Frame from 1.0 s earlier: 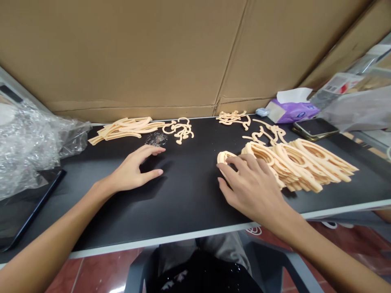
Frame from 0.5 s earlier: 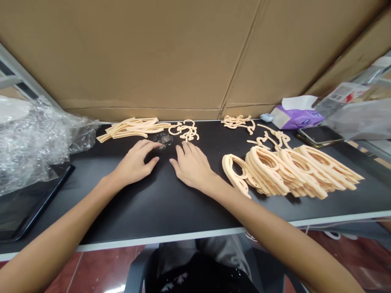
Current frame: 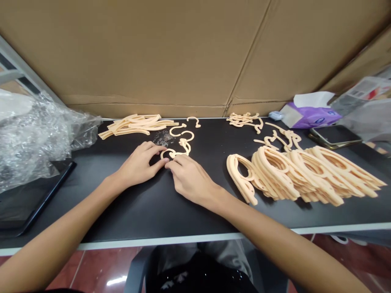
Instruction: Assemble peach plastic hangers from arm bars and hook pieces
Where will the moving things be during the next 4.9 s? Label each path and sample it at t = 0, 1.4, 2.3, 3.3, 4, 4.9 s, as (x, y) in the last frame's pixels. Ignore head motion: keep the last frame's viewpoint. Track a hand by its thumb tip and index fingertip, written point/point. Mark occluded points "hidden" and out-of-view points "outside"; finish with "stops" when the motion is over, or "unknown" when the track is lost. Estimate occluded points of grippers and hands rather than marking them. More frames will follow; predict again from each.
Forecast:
peach plastic hanger hook: (167, 152) (151, 140) (143, 127) (127, 121) (144, 135) (154, 138)
peach hanger arm bar: hidden hidden hidden (157, 134) (167, 151) (172, 144)
tangled bunch of peach hanger hooks: (184, 146) (184, 147) (184, 138) (189, 133) stops
left hand: (167, 159)/(167, 151) (158, 143)/(155, 145) (145, 133)/(145, 139) (133, 126)/(136, 127) (148, 136)/(148, 137) (158, 144)/(156, 146)
right hand: (174, 170)/(165, 167) (171, 169)/(168, 171) (171, 155)/(172, 155) (161, 139)/(164, 135) (179, 152)/(174, 153) (175, 145)/(172, 140)

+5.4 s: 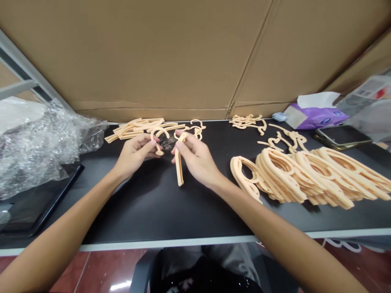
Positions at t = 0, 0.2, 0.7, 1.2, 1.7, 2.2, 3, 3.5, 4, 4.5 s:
peach plastic hanger hook: (156, 136) (156, 135) (155, 135) (156, 141) (159, 149) (160, 152) (160, 163) (163, 163) (166, 161) (165, 160)
peach hanger arm bar: (178, 159) (177, 183) (188, 161) (191, 158) (191, 150) (188, 151) (185, 157) (189, 160) (188, 160) (184, 156)
left hand: (160, 143)/(159, 142) (160, 141)/(158, 140) (163, 148)/(158, 144) (165, 155)/(161, 152) (167, 162)/(162, 157) (167, 164)/(162, 162) (166, 172)/(165, 168) (169, 172)/(168, 169) (171, 170)/(169, 167) (170, 168)/(168, 166)
right hand: (175, 143)/(173, 131) (163, 162)/(160, 153) (158, 165)/(163, 159) (164, 160)/(172, 158) (173, 157)/(175, 150) (181, 164)/(176, 160) (179, 168)/(175, 166) (179, 170)/(174, 169) stops

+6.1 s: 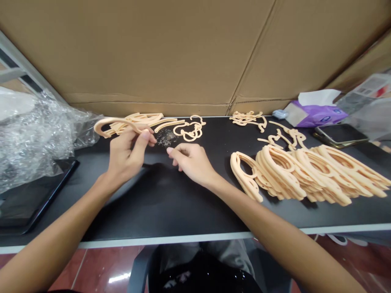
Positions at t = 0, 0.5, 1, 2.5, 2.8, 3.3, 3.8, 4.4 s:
peach plastic hanger hook: (105, 124) (157, 127) hidden (172, 152) (174, 148) (196, 161) (193, 163) (193, 174)
peach hanger arm bar: (122, 124) (128, 153) hidden (163, 173) (170, 170) (166, 166) hidden hidden
peach hanger arm bar: (169, 124) (169, 124) (169, 125) (215, 162) (227, 164) (232, 160) (239, 157) (240, 157)
left hand: (148, 134)/(154, 140) (157, 145)/(155, 148) (164, 134)/(160, 139) (189, 172)/(188, 167) (186, 168)/(183, 171) (187, 170)/(198, 164) (190, 171)/(201, 168) (191, 173)/(200, 172)
right hand: (168, 149)/(170, 160) (168, 161)/(168, 158) (168, 161)/(168, 159) (199, 167)/(195, 170) (212, 167)/(207, 167) (218, 165)/(212, 165) (221, 163)/(214, 163) (222, 165)/(213, 164)

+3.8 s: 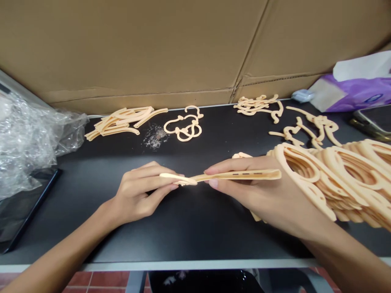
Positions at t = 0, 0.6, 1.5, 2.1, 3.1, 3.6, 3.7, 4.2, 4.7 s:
peach plastic hanger hook: (177, 177) (179, 190) (183, 182) (184, 179) (180, 200) (170, 184) (168, 182) (163, 133) (167, 130)
peach hanger arm bar: (235, 175) (237, 177) (231, 173) (236, 177) (235, 189) (227, 183) (227, 178) (205, 165) (194, 168)
left hand: (175, 186)/(186, 185) (177, 187)/(186, 188) (179, 189)/(186, 191) (180, 190)/(190, 189) (177, 191)/(187, 197) (177, 187)/(185, 185) (178, 187)/(184, 185) (167, 165)/(170, 161) (168, 165)/(167, 154)
right hand: (213, 179)/(204, 177) (213, 181)/(201, 181) (207, 180)/(200, 178) (210, 181)/(202, 181) (214, 186)/(208, 198) (211, 182)/(211, 195) (211, 180)/(209, 192) (222, 156)/(220, 151) (211, 171)/(204, 174)

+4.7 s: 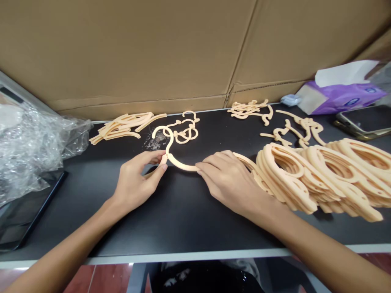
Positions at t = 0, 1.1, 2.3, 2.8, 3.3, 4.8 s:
peach plastic hanger hook: (166, 133) (166, 141) (164, 142) (164, 142) (164, 142) (131, 144)
peach hanger arm bar: hidden (149, 171) (145, 174) (145, 174) (145, 174) (112, 182)
peach hanger arm bar: (191, 168) (192, 159) (190, 160) (190, 160) (190, 160) (169, 173)
small wavy peach hanger end piece: (276, 133) (276, 133) hidden (273, 135) (261, 126) (180, 176)
left hand: (167, 165)/(166, 155) (160, 168)/(165, 161) (178, 186)/(187, 176) (177, 186)/(187, 177) (177, 185)/(187, 174) (167, 173)/(172, 174)
right hand: (206, 170)/(200, 173) (186, 197)/(183, 183) (233, 147)/(229, 149) (275, 135)/(268, 138) (256, 122)/(258, 128) (198, 167)/(193, 166)

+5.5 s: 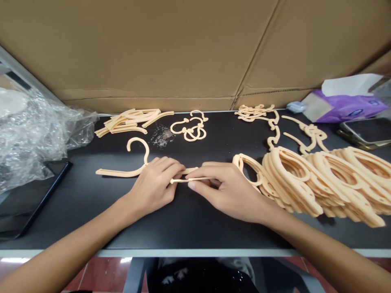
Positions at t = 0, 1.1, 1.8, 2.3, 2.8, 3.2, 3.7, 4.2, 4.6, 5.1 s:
peach plastic hanger hook: (141, 144) (132, 154) hidden hidden (136, 148) (135, 148) (136, 143) (138, 147) (143, 145) (141, 145)
peach hanger arm bar: (121, 173) (124, 162) (130, 158) (130, 159) (124, 166) (125, 164) (125, 163) (109, 190) (114, 183) (112, 183)
peach hanger arm bar: (182, 171) (183, 177) (184, 179) (185, 179) (185, 178) (185, 179) (184, 175) (175, 163) stops
small wavy peach hanger end piece: (191, 180) (210, 178) (208, 183) (209, 183) (208, 180) (205, 182) (204, 178) (199, 148) (203, 157) (205, 159)
left hand: (174, 174)/(183, 175) (177, 175)/(181, 181) (183, 178)/(183, 183) (184, 179)/(183, 182) (184, 178)/(183, 182) (184, 178)/(183, 182) (183, 174)/(182, 177) (174, 164)/(177, 165) (175, 165)/(178, 165) (176, 166)/(180, 163)
right hand: (193, 181)/(186, 187) (212, 175)/(213, 185) (212, 179)/(223, 191) (213, 180)/(225, 191) (212, 175)/(223, 190) (211, 179)/(223, 194) (210, 175)/(219, 187) (216, 159)/(207, 155) (204, 168)/(195, 160) (225, 151)/(213, 147)

